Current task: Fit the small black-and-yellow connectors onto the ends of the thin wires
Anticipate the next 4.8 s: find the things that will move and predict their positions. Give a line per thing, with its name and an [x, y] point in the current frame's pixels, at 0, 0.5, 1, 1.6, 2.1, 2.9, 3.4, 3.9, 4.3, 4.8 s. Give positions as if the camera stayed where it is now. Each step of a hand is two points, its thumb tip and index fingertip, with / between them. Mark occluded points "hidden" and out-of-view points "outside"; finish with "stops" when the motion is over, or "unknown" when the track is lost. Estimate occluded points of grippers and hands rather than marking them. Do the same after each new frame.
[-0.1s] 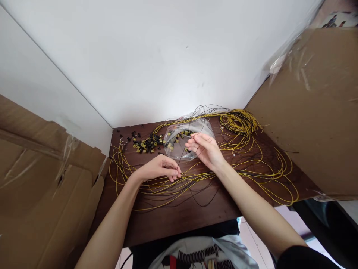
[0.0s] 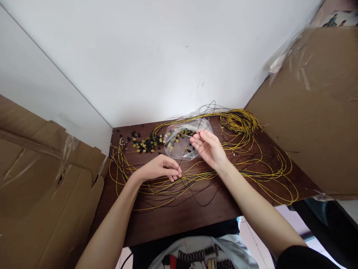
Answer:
thin black wire: [185, 152] [172, 149] [172, 146] [163, 144] [166, 150] [162, 148] [173, 154] [162, 150] [173, 154] [160, 147]
left hand: [180, 174]/[182, 176] [179, 174]/[183, 176] [171, 173]/[173, 174] [148, 137]/[148, 134] [152, 137]/[152, 134] [146, 133]/[145, 132] [170, 153]/[173, 152] [147, 135]/[153, 136] [173, 155]/[175, 153] [146, 135]/[146, 134]
right hand: [201, 133]/[199, 132] [188, 142]/[187, 143] [186, 145]/[184, 147] [177, 154]/[174, 155] [170, 171]/[171, 172] [170, 166]/[170, 161] [172, 160]/[172, 161] [171, 164]/[170, 167] [171, 161]/[172, 165] [171, 160]/[170, 164]

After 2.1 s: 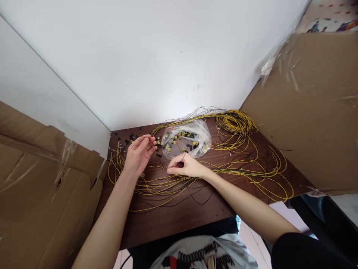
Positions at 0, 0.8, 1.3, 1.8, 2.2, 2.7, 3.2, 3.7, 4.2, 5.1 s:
thin black wire: [163, 152] [159, 149] [171, 155] [159, 152] [170, 155] [157, 149] [166, 151] [174, 142] [178, 145] [177, 147]
left hand: [150, 140]/[149, 137] [143, 136]/[142, 135] [167, 155]/[170, 153] [144, 138]/[150, 139] [170, 156]/[172, 154] [143, 137]/[143, 136] [160, 146]/[161, 143] [160, 151]/[160, 155] [169, 152]/[172, 147] [162, 149]/[167, 148]
right hand: [167, 172]/[168, 173] [168, 167]/[168, 163] [169, 161]/[170, 163] [168, 166]/[168, 168] [169, 163]/[169, 167] [169, 161]/[168, 165] [170, 159]/[168, 162] [189, 138]/[186, 141] [184, 150]/[187, 157] [201, 150]/[196, 157]

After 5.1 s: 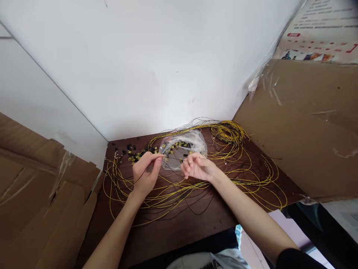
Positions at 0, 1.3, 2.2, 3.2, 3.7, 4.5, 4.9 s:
thin black wire: [174, 158] [174, 154] [189, 173] [176, 148] [172, 151] [165, 160] [165, 159]
left hand: [160, 160]/[164, 158] [175, 171]/[175, 180] [174, 193]/[173, 208] [154, 153]/[164, 151] [158, 155]/[163, 154] [158, 156]/[164, 162] [160, 157]/[165, 160]
right hand: [197, 161]/[193, 167] [205, 143]/[201, 130] [212, 138]/[213, 129] [191, 149]/[190, 146] [204, 139]/[205, 137] [183, 163]/[181, 161] [184, 158]/[181, 157]

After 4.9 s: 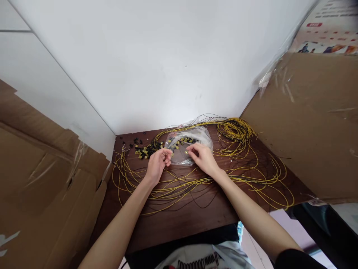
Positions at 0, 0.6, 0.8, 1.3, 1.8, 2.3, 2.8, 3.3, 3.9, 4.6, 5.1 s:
small black-and-yellow connector: hidden [187, 154] [187, 152] [179, 155] [179, 155] [179, 155] [181, 156] stops
left hand: [166, 151]/[172, 154] [175, 154]/[177, 152] [177, 155]/[178, 153] [178, 156]/[178, 155] [177, 154]/[176, 154] [177, 155]/[175, 153] [179, 158]/[178, 156] [179, 158]/[177, 157] [179, 159]/[178, 157] stops
right hand: [190, 153]/[187, 152] [190, 154]/[185, 151] [190, 153]/[186, 148] [184, 153]/[181, 149] [185, 152]/[180, 152] [184, 155]/[184, 152] [184, 156]/[186, 147] [183, 156]/[186, 149] stops

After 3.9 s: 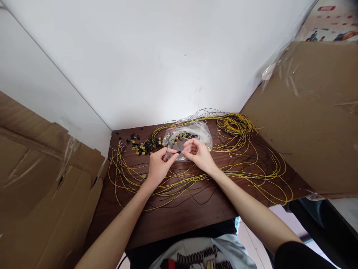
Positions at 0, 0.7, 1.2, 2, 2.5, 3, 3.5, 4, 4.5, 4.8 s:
thin black wire: [169, 150] [173, 152] [173, 152] [173, 151] [171, 148] [173, 149] [171, 148] [177, 151] [182, 149] [178, 151]
right hand: [182, 153]/[184, 147] [183, 154]/[184, 149] [181, 155]/[184, 150] [181, 152]/[182, 147] [181, 152]/[182, 154] [179, 154]/[180, 157] [180, 152]/[180, 152] [180, 152]/[179, 152] [186, 145]/[186, 144] [180, 151]/[179, 151]

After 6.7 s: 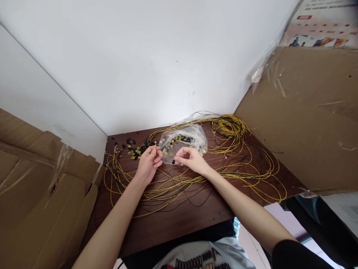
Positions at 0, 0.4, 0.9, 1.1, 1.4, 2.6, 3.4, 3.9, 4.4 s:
small black-and-yellow connector: [173, 162] [176, 161] [175, 162] [174, 159] [174, 154] [173, 153] [173, 153] [175, 154] [178, 153]
left hand: [160, 148]/[159, 149] [168, 153]/[170, 152] [167, 152]/[167, 155] [165, 151]/[166, 154] [163, 149]/[163, 160] [173, 157]/[173, 155] [173, 158]/[172, 156] stops
right hand: [174, 159]/[176, 159] [174, 156]/[175, 156] [174, 158]/[173, 157] [175, 155]/[176, 155] [176, 155]/[177, 153] [178, 154]/[178, 152] [179, 150]/[179, 149] [179, 150]/[180, 150] [181, 148]/[180, 146]

